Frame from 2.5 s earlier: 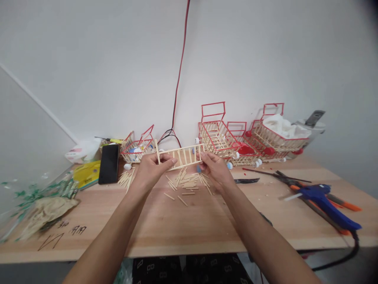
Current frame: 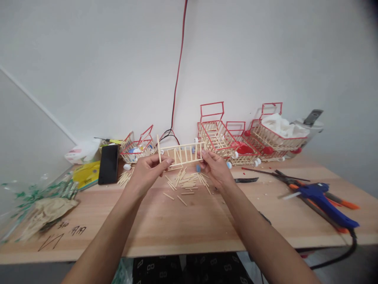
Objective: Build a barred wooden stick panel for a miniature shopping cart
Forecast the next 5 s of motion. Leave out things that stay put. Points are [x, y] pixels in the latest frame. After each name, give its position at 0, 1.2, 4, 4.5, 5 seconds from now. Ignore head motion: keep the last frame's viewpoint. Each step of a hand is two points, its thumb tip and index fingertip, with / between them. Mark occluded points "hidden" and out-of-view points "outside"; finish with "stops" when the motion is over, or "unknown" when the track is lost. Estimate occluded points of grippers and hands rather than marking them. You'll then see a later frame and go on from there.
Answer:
barred wooden stick panel: [182, 155] [179, 157] [173, 157] [175, 158] [182, 163]
blue hot glue gun: [320, 198] [320, 198] [317, 194] [313, 196] [304, 198]
left hand: [173, 159]/[171, 163] [170, 154]/[170, 161] [162, 153]/[165, 159] [169, 160]/[168, 161] [175, 166]/[173, 168]
right hand: [201, 151]/[198, 154] [198, 153]/[194, 157] [311, 200]/[323, 204] [270, 176]/[268, 171] [194, 162]/[195, 163]

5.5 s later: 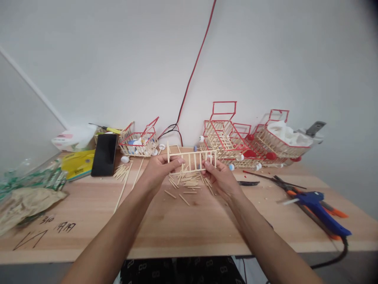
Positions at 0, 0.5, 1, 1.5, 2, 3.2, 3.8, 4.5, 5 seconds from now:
barred wooden stick panel: [192, 162] [191, 163] [194, 161] [193, 161] [195, 160] [199, 159] [198, 161] [200, 160] [201, 159]
left hand: [185, 161]/[181, 165] [186, 161]/[180, 164] [185, 158]/[184, 161] [184, 159]/[181, 165] [182, 155]/[177, 168] [166, 150]/[160, 155] [148, 142]/[144, 147] [155, 147]/[149, 151] [151, 146]/[151, 151]
right hand: [205, 163]/[204, 163] [204, 163]/[202, 165] [206, 163]/[205, 164] [206, 162]/[205, 164] [207, 162]/[206, 163] [214, 162]/[211, 162] [212, 163]/[209, 163] [213, 163]/[211, 163] [215, 163]/[212, 163]

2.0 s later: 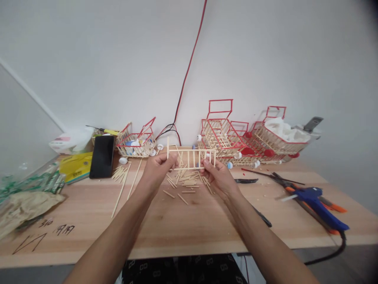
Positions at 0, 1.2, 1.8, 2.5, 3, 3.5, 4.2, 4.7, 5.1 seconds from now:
left hand: [179, 155]/[174, 168] [163, 150]/[158, 156] [145, 143]/[141, 147] [152, 147]/[146, 152] [148, 146]/[148, 152] [172, 157]/[174, 158] [183, 169]/[181, 169] [184, 170]/[183, 171] [186, 170]/[182, 172]
right hand: [203, 161]/[203, 162] [210, 161]/[208, 161] [208, 162]/[206, 162] [210, 162]/[208, 162] [211, 162]/[209, 162] [211, 162]/[208, 163] [206, 165]/[205, 165] stops

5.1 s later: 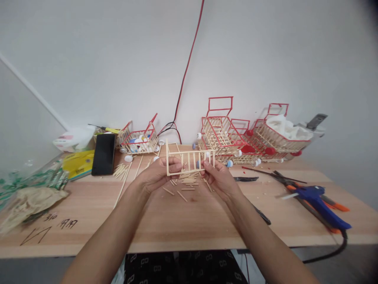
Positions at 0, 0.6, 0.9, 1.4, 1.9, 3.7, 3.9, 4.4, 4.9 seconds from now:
barred wooden stick panel: [190, 162] [191, 161] [193, 159] [192, 160] [171, 158] [179, 185] [186, 191] [192, 205] [198, 208]
blue hot glue gun: [316, 201] [316, 201] [316, 201] [316, 201] [316, 201] outside [332, 214] [252, 235] [247, 231]
left hand: [184, 167]/[181, 169] [184, 167]/[182, 168] [173, 156]/[174, 156] [175, 164]/[167, 173] [154, 168]/[151, 175] [160, 202]/[159, 208] [165, 209]/[165, 215] [171, 231]/[173, 241] [176, 235]/[178, 246]
right hand: [205, 162]/[203, 163] [205, 162]/[204, 162] [207, 160]/[205, 162] [204, 160]/[203, 162] [210, 157]/[201, 162] [357, 211]/[357, 214] [330, 232]/[303, 217] [257, 278]/[238, 270] [252, 271]/outside

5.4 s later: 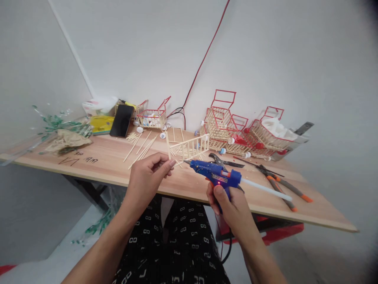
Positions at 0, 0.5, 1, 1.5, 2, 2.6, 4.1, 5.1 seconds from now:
barred wooden stick panel: [189, 149] [189, 150] [188, 150] [186, 147] [195, 150] [195, 141] [194, 153] [197, 156]
blue hot glue gun: [219, 176] [220, 176] [219, 175] [223, 175] [235, 167] [230, 172] [224, 169] [222, 167]
left hand: [173, 162]/[173, 169] [172, 162]/[172, 169] [170, 162]/[170, 169] [167, 159]/[167, 167] [170, 155]/[168, 161] [176, 146]/[175, 150] [180, 162]/[178, 168] [183, 165]/[180, 171]
right hand: [212, 184]/[210, 203] [213, 184]/[212, 205] [212, 184]/[214, 206] [216, 183]/[212, 195] [237, 170]/[222, 178] [230, 177]/[217, 183] [219, 174]/[211, 189] [215, 172]/[212, 190]

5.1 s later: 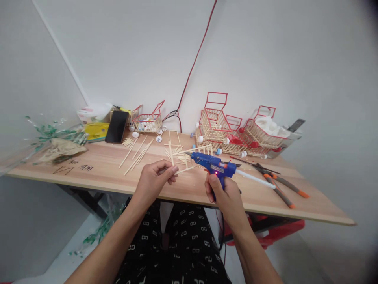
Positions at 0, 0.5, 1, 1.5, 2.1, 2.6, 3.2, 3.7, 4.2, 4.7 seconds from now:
barred wooden stick panel: [191, 159] [191, 158] [191, 158] [190, 159] [189, 160] [187, 160] [181, 156] stops
blue hot glue gun: [216, 168] [218, 167] [215, 169] [222, 167] [229, 164] [234, 162] [236, 166] [235, 170] [228, 171] [227, 170]
left hand: [178, 168]/[176, 175] [178, 167]/[176, 174] [177, 168]/[176, 175] [176, 168]/[174, 175] [174, 169]/[172, 177] [170, 170]/[168, 178] [164, 168]/[162, 173] stops
right hand: [209, 173]/[208, 192] [211, 172]/[210, 190] [208, 175]/[208, 193] [216, 172]/[213, 190] [223, 170]/[219, 185] [227, 167]/[222, 180] [232, 170]/[222, 177] [230, 177]/[222, 188] [223, 177]/[219, 192] [221, 176]/[220, 194]

